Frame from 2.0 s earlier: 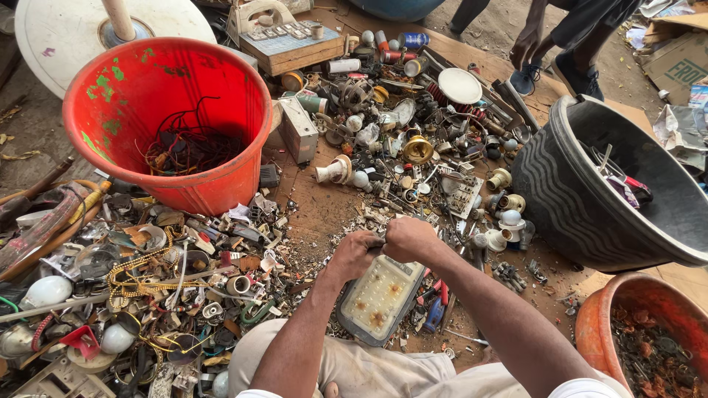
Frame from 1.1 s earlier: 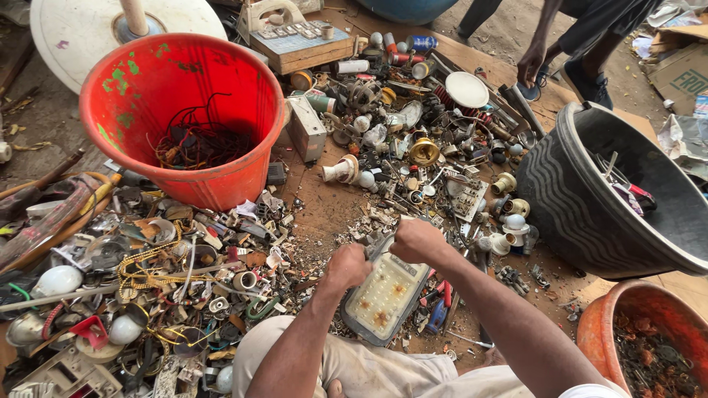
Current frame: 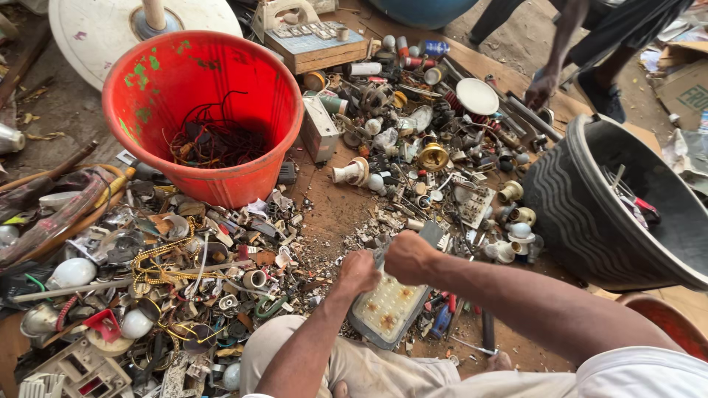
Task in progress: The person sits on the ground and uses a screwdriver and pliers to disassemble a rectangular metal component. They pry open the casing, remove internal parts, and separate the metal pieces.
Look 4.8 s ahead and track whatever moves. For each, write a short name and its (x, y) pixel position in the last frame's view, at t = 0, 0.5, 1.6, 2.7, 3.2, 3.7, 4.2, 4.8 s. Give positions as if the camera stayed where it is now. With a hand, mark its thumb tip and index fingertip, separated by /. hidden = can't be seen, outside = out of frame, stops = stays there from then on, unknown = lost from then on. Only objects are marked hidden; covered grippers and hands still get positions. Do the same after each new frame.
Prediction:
left hand: (365, 274)/(369, 275) (370, 272)/(371, 273) (370, 269)/(371, 270) (373, 263)/(371, 266) (399, 248)/(397, 253) (398, 252)/(399, 250) (400, 250)/(397, 251) (398, 248)/(396, 245)
right hand: (403, 258)/(419, 265) (405, 254)/(411, 263) (405, 264)/(421, 259) (389, 260)/(384, 248) (390, 234)/(391, 228) (416, 252)/(407, 239) (401, 247)/(412, 255) (420, 249)/(412, 232)

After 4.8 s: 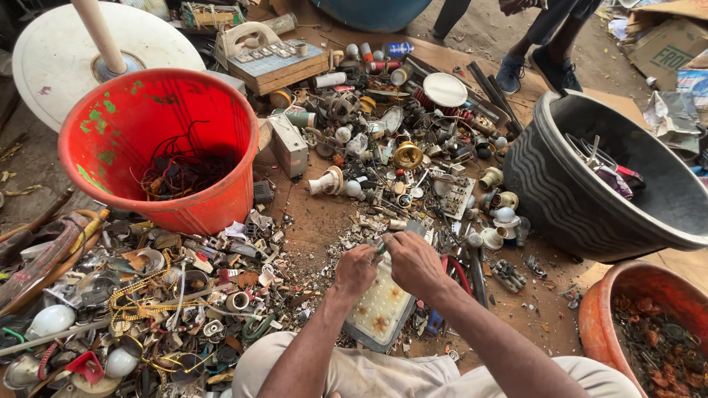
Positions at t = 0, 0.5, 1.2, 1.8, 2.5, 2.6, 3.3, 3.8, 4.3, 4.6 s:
small green-handled screwdriver: (381, 250) (377, 252) (379, 253) (377, 254) (379, 247) (377, 248) (374, 252) (374, 252) (389, 242) (417, 286)
left hand: (380, 252)/(378, 249) (380, 251)/(375, 250) (379, 254)/(374, 252) (381, 258)/(375, 253) (381, 258)/(375, 254) (380, 258)/(375, 250) (373, 264)/(373, 256) (374, 263)/(371, 256) (377, 254)/(374, 256) (386, 278)/(382, 282)
right hand: (397, 251)/(387, 235) (383, 251)/(395, 236) (388, 246)/(378, 242) (382, 252)/(375, 249) (387, 245)/(387, 244) (393, 248)/(378, 241) (395, 255)/(374, 240) (393, 260)/(386, 257) (395, 248)/(393, 231) (415, 297)/(412, 296)

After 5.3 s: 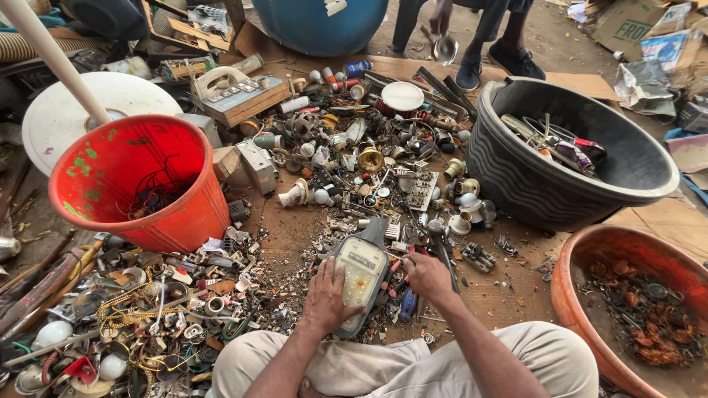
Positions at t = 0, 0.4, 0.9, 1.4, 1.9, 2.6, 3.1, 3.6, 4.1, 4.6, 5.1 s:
clear plastic lamp cover: (358, 279) (358, 279) (358, 279) (358, 279) (359, 276) (356, 276) (326, 263) (278, 262) (222, 334) (253, 336) (279, 328)
white rubber gasket: hidden hidden hidden hidden hidden hidden hidden (331, 288) (279, 338) (300, 358) (309, 306)
white reflector plate: hidden hidden hidden hidden hidden hidden (353, 281) (353, 281) (361, 301) (354, 276) (291, 350)
small green-handled screwdriver: (407, 256) (404, 251) (378, 256) (395, 255) (392, 257) (394, 260) (396, 264) (392, 264) (392, 272) (372, 292) (332, 356)
left hand: (366, 313)/(339, 264) (365, 316)/(339, 262) (374, 311)/(344, 259) (372, 310)/(340, 263) (370, 314)/(345, 257) (365, 302)/(343, 259) (315, 259)/(315, 254) (272, 278)/(268, 270) (210, 364)/(212, 353) (246, 359)/(247, 349) (280, 360)/(277, 348)
right hand: (408, 260)/(410, 265) (412, 245)/(414, 257) (379, 252)/(380, 265) (401, 257)/(406, 263) (393, 252)/(392, 265) (399, 258)/(399, 271) (395, 258)/(395, 267) (394, 262)/(392, 272) (389, 276)/(386, 272) (361, 296)/(363, 303) (327, 361)/(325, 342)

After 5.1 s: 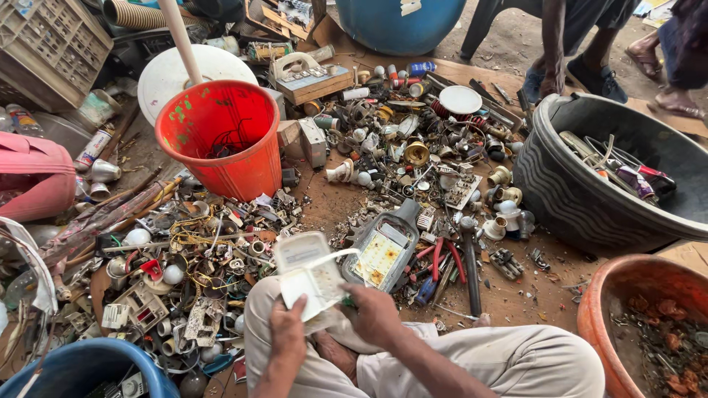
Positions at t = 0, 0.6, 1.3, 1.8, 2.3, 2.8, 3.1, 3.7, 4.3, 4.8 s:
clear plastic lamp cover: (306, 271) (231, 248) hidden hidden hidden hidden hidden hidden hidden hidden
white reflector plate: (313, 287) (184, 265) hidden hidden hidden hidden hidden hidden hidden hidden
small green-handled screwdriver: (346, 301) (412, 260) (389, 222) (374, 212) (378, 205) (404, 222) (406, 222) (409, 224) (419, 259) (428, 292)
left hand: (303, 295)/(302, 287) (253, 294)/(254, 285) (369, 267)/(347, 252) (367, 261)/(354, 252) (367, 260)/(353, 251) (366, 259)/(346, 251) (363, 254)/(348, 254) (360, 245)/(352, 260) (359, 239)/(338, 246) (352, 238)/(340, 250)
right hand: (341, 304)/(343, 289) (412, 261)/(409, 269) (389, 240)/(396, 231) (379, 239)/(388, 223) (384, 228)/(389, 222) (421, 246)/(425, 254) (424, 248)/(428, 257) (420, 248)/(418, 252) (446, 273)/(445, 272) (448, 272)/(455, 277)

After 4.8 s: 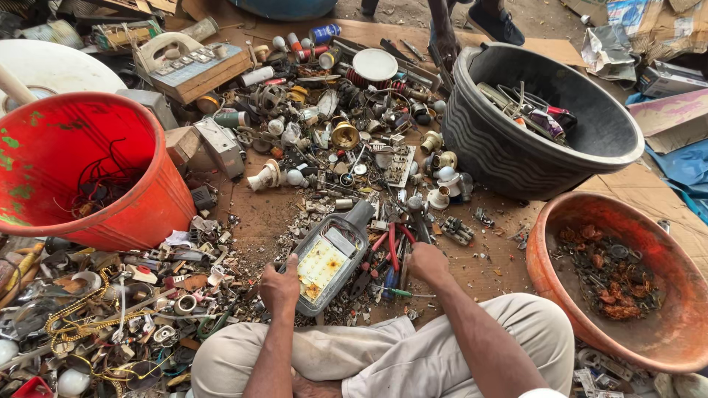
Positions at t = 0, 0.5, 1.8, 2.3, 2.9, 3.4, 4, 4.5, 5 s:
long screwdriver with blue and red handle: (389, 279) (393, 277) (447, 293) (429, 290) (417, 267) (432, 267) (446, 266) (438, 267) (443, 264)
left hand: (295, 256)/(283, 271) (298, 256)/(280, 268) (309, 257)/(285, 258) (312, 258)/(293, 272) (313, 256)/(294, 270) (311, 257)/(291, 270) (302, 252)/(291, 275) stops
right hand: (403, 262)/(410, 264) (386, 279)/(403, 288) (458, 326)/(462, 300) (448, 319)/(451, 304) (441, 285)/(446, 277) (371, 215)/(377, 221) (474, 282)/(463, 259) (464, 280)/(470, 274) (469, 277)/(469, 263)

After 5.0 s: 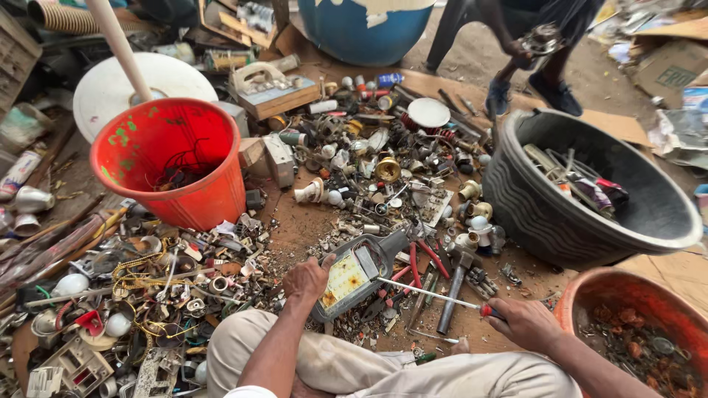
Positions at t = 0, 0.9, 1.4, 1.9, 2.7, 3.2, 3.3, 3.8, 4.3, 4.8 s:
grey metal lamp housing: (356, 274) (337, 268) (337, 267) (335, 268) (318, 244) (328, 269) (328, 270) (334, 276) stops
long screwdriver with blue and red handle: (465, 304) (447, 291) (433, 304) (430, 303) (449, 283) (425, 333) (422, 333) (423, 318) (403, 284) (398, 280)
left hand: (332, 258)/(314, 277) (336, 313)/(334, 310) (337, 311)/(336, 311) (337, 312)/(335, 311) (301, 237)/(302, 234) (296, 265)/(295, 261) (296, 269)/(295, 264) (325, 287)/(295, 271) (330, 289)/(302, 285) (329, 290)/(303, 286)
right hand: (488, 319)/(489, 306) (458, 316)/(461, 303) (447, 331)/(451, 312) (444, 330)/(448, 313) (459, 312)/(468, 302) (446, 356)/(445, 358) (442, 355)/(443, 358) (438, 335)/(445, 330) (431, 302)/(444, 298) (428, 298)/(438, 293)

